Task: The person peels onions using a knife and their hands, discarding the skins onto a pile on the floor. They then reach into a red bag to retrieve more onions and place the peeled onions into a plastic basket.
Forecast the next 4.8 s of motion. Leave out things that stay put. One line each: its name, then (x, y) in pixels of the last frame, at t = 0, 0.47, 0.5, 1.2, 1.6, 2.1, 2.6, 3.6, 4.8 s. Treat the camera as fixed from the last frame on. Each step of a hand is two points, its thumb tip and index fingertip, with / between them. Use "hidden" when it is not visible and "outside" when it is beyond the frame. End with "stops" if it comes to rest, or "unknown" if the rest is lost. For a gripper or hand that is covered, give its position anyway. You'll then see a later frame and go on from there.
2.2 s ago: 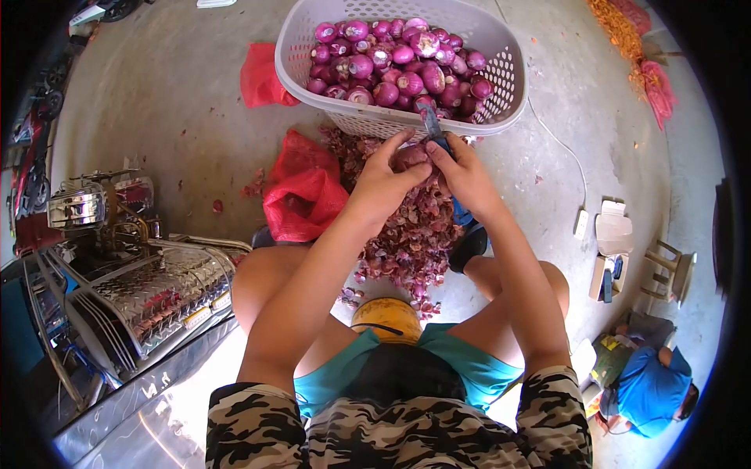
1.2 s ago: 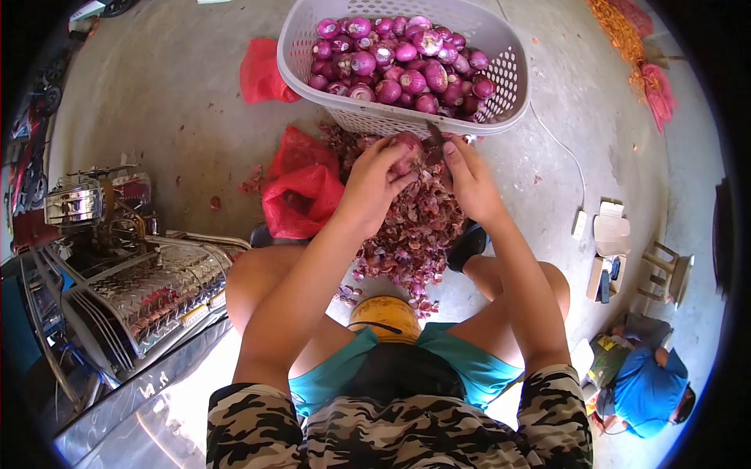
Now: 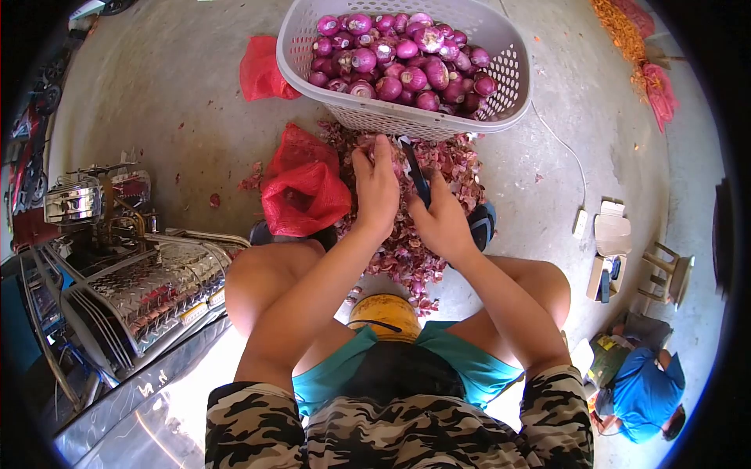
oval red onion: (378, 156) (375, 162) (376, 163) (373, 166) (375, 168) (372, 164) (391, 169) (390, 159) (390, 157)
blue-handled knife: (417, 174) (403, 183) (404, 184) (398, 187) (400, 189) (396, 187) (401, 182) (413, 168) (420, 158)
left hand: (375, 139)/(376, 147) (379, 151)/(375, 154) (380, 152)/(375, 154) (380, 154)/(369, 159) (381, 156)/(372, 162) (376, 152)/(373, 160) (402, 158)/(393, 160) (381, 144)/(398, 146) (379, 148)/(386, 140)
right hand: (416, 193)/(422, 171) (402, 203)/(414, 191) (402, 203)/(413, 191) (393, 204)/(407, 188) (393, 206)/(407, 194) (395, 202)/(405, 193) (398, 197)/(409, 184) (417, 171)/(410, 155) (426, 168)/(433, 163)

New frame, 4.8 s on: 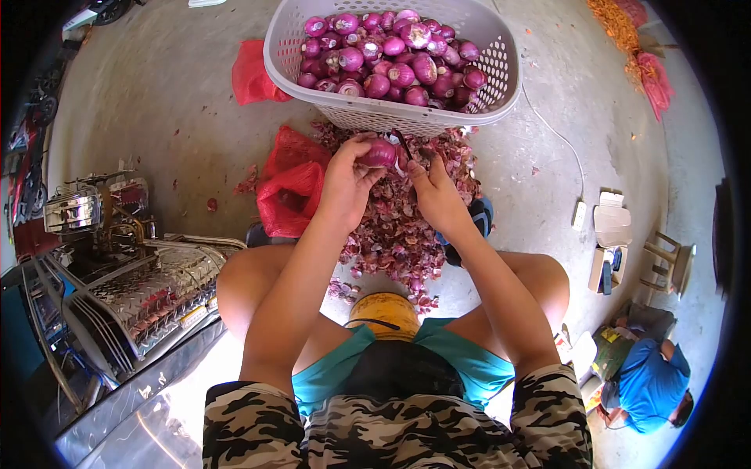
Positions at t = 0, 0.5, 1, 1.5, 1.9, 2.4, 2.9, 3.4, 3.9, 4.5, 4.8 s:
oval red onion: (378, 154) (381, 153) (381, 150) (385, 148) (382, 155) (387, 157) (384, 158) (372, 139) (374, 66) stops
blue-handled knife: (408, 154) (407, 156) (407, 157) (421, 161) (420, 146) (430, 142) (436, 140) (422, 153) (413, 161) (417, 166) (417, 167)
left hand: (365, 145)/(372, 136) (377, 146)/(372, 137) (372, 144)/(373, 134) (373, 144)/(377, 131) (387, 154)/(381, 135) (374, 154)/(384, 136) (377, 145)/(390, 145) (353, 129)/(370, 130) (389, 132)/(371, 107) (389, 171)/(378, 149) (346, 212)/(353, 187)
right hand: (414, 162)/(423, 158) (412, 161)/(410, 158) (414, 157)/(406, 148) (427, 150)/(414, 154) (409, 162)/(415, 162) (416, 155)/(418, 161) (417, 154)/(425, 158) (417, 165)/(437, 152) (425, 172)/(428, 169) stops

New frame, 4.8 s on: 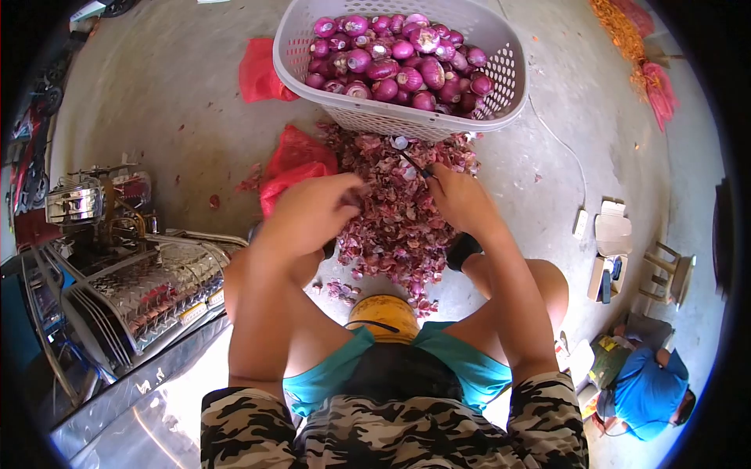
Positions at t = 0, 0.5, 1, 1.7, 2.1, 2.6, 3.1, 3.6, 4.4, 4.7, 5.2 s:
blue-handled knife: (422, 171) (416, 179) (410, 184) (410, 194) (411, 194) (408, 194) (410, 177) (401, 177) (387, 184) (387, 182) (407, 170)
round red onion: hidden hidden hidden hidden hidden hidden (253, 190) (366, 161) (361, 165) (366, 166) (379, 167)
left hand: (352, 214)/(359, 189) (304, 197)/(308, 191) (294, 158)/(293, 154) (289, 157)/(288, 155) (285, 159)/(284, 157) (283, 166)/(282, 164) (231, 175)/(254, 168) (352, 131)/(378, 130) (347, 132)/(359, 141) (350, 135)/(360, 149) (370, 143)/(381, 156)
right hand: (433, 181)/(438, 177) (420, 186)/(433, 188) (415, 191)/(428, 188) (414, 202)/(425, 194) (416, 203)/(426, 194) (413, 206)/(424, 195) (414, 188)/(423, 180) (401, 190)/(410, 179) (383, 192)/(391, 193) (383, 189)/(390, 193) (395, 176)/(398, 181)

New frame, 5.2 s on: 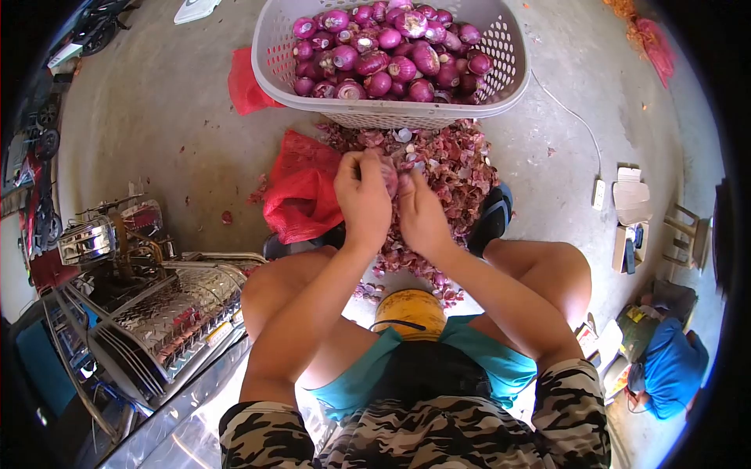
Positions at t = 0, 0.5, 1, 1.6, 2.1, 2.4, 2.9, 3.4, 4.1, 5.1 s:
blue-handled knife: (412, 172) (432, 157) (447, 146) (431, 144) (425, 135) (424, 152) (404, 176) (398, 181) (416, 171) (415, 139)
round red onion: (380, 174) (381, 162) (383, 153) (375, 148) (382, 145) (377, 144) (365, 142) (369, 150) (370, 147) (378, 141)
left hand: (367, 150)/(381, 161) (354, 136)/(376, 135) (389, 136)/(391, 132) (370, 134)/(380, 126) (365, 131)/(389, 126) (362, 123)/(370, 114) (371, 129)/(360, 124) (375, 139)/(363, 137) (353, 128)/(356, 127) (359, 121)/(383, 113)
right hand: (400, 180)/(404, 182) (411, 162)/(416, 162) (421, 152)/(428, 158) (418, 159)/(439, 142) (426, 152)/(437, 152) (420, 172)/(427, 162) (395, 186)/(409, 180) (388, 197)/(403, 185) (409, 185)/(413, 184) (425, 154)/(435, 148)

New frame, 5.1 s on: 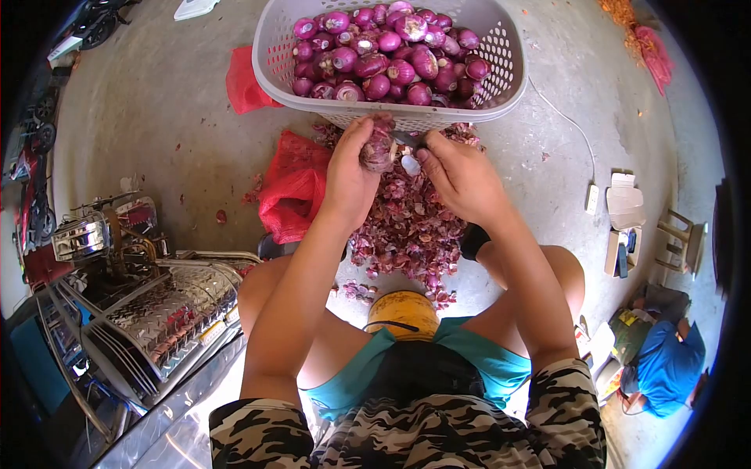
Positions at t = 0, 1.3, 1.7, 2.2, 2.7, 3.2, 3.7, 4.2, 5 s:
round red onion: (377, 143) (390, 149) stops
left hand: (359, 122)/(383, 115) (374, 146)/(395, 120) (377, 150)/(396, 122) (365, 141)/(392, 115) (379, 146)/(394, 114) (378, 145)/(388, 113) (379, 149)/(389, 115) (375, 141)/(385, 115) (386, 140)/(388, 122)
right hand: (423, 156)/(433, 151) (414, 161)/(429, 154) (409, 162)/(426, 159) (410, 169)/(430, 162) (409, 155)/(433, 158) (412, 163)/(434, 158) (406, 164)/(427, 164) (405, 165)/(431, 163) (410, 159)/(438, 154)

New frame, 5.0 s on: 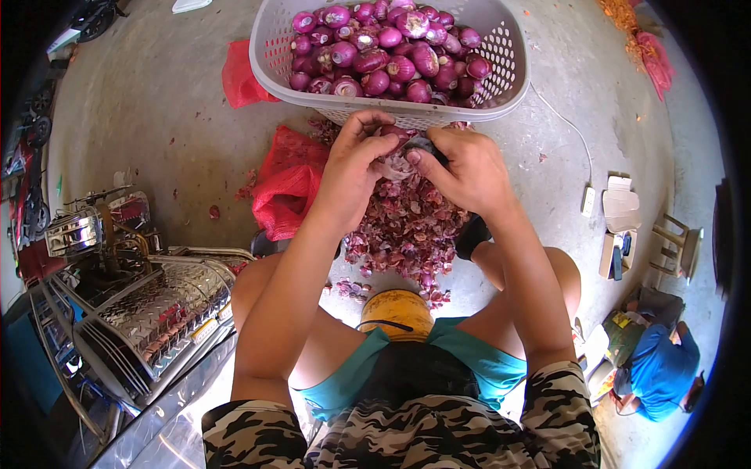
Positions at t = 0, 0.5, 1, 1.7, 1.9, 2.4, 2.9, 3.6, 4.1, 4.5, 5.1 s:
blue-handled knife: (427, 147) (430, 156) (427, 145) (426, 144) (425, 145) (408, 176) (422, 149) (420, 156) (427, 149) (424, 168) (442, 139)
left hand: (386, 138)/(388, 119) (378, 127)/(377, 114) (387, 133)/(383, 118) (386, 124)/(383, 122) (390, 126)/(388, 124) (377, 119)/(378, 122) (383, 128)/(390, 124) (387, 140)/(392, 128) (387, 140)/(392, 125) (370, 129)/(374, 114) (384, 138)/(390, 116)
right hand: (411, 158)/(439, 153) (411, 175)/(440, 158) (410, 160)/(439, 148) (408, 162)/(423, 150) (406, 163)/(424, 155) (391, 190)/(420, 178) (402, 166)/(431, 151) (407, 170)/(431, 161) (411, 162)/(436, 155) (412, 175)/(431, 170) (426, 148)/(444, 143)

